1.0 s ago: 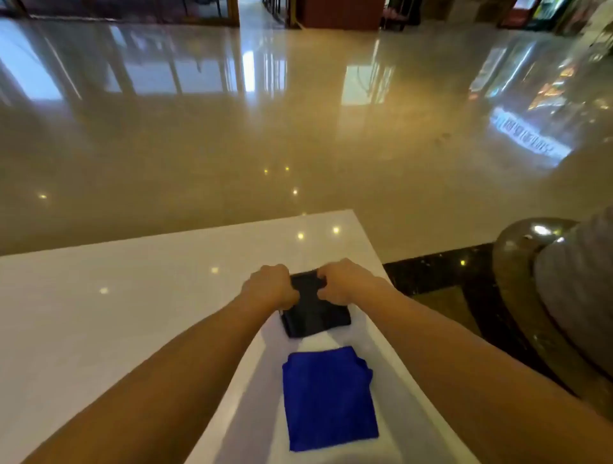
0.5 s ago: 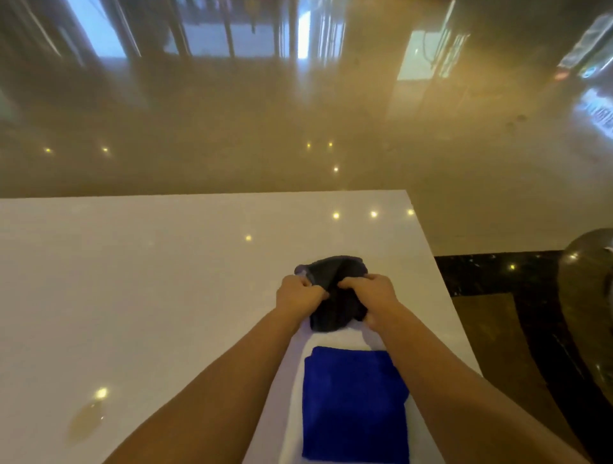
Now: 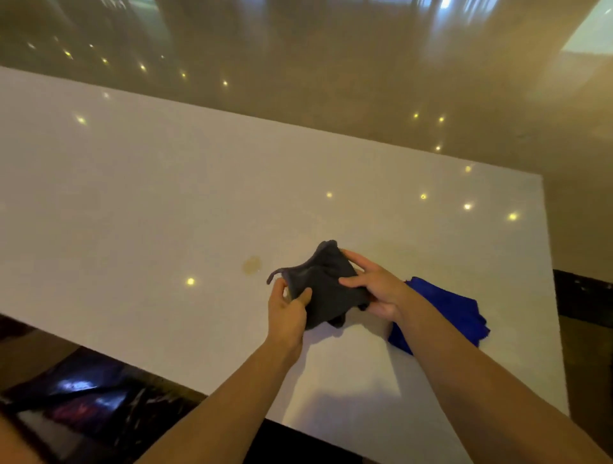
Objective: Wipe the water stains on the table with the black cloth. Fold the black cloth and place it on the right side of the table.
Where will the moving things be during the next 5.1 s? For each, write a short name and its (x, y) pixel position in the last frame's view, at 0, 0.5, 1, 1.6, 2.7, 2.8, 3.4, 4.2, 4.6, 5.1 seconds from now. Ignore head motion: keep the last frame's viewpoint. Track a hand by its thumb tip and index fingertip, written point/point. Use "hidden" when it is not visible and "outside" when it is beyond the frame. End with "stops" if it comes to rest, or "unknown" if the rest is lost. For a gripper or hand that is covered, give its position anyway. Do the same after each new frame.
black cloth: (324, 285) (313, 288) (284, 280) (276, 248) (254, 210) (252, 195) (289, 362) (343, 282) (429, 232) (440, 237)
blue cloth: (445, 314) (445, 314) (445, 314) (445, 314) (445, 314) (445, 314) (445, 314) (445, 314) (445, 314) (436, 326)
left hand: (311, 292)/(303, 277) (223, 284)/(193, 269) (214, 283)/(184, 268) (216, 283)/(186, 270) (217, 282)/(187, 270) (216, 282)/(187, 269) (216, 285)/(187, 270) (333, 275)/(341, 260) (421, 217)/(412, 202) (429, 326)/(417, 317)
right hand: (336, 284)/(331, 255) (278, 285)/(302, 254) (267, 265)/(275, 245) (250, 246)/(257, 221) (228, 207)/(241, 189) (230, 194)/(241, 177) (260, 358)/(279, 318) (369, 283)/(364, 273) (467, 236)/(464, 227) (444, 329)/(457, 326)

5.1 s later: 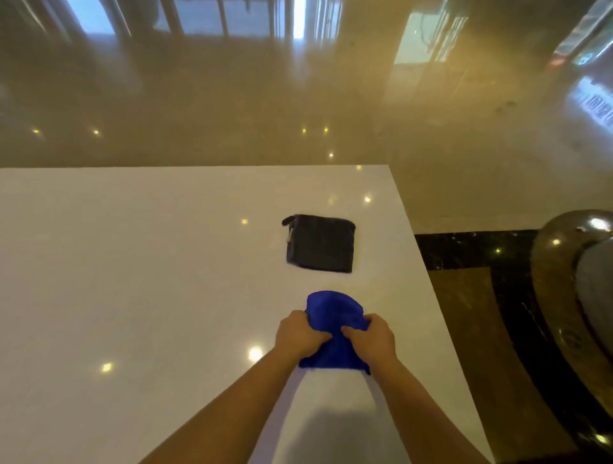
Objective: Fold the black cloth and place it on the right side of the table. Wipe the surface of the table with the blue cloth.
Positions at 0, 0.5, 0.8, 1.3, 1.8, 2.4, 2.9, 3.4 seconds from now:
blue cloth: (335, 330) (189, 355) (192, 351) (152, 235) (148, 364) (176, 458) (176, 408) outside
left hand: (329, 333)/(317, 328) (146, 361)/(127, 356) (72, 384)/(23, 377) (72, 382)/(28, 373) (71, 379)/(31, 373) (74, 383)/(30, 377) (71, 385)/(27, 379) outside/(108, 448)
right hand: (345, 329)/(356, 321) (215, 325)/(221, 295) (143, 377)/(154, 331) (113, 245)/(121, 222) (101, 394)/(91, 360) outside/(115, 446) (134, 414)/(154, 365) (164, 463)/(206, 411)

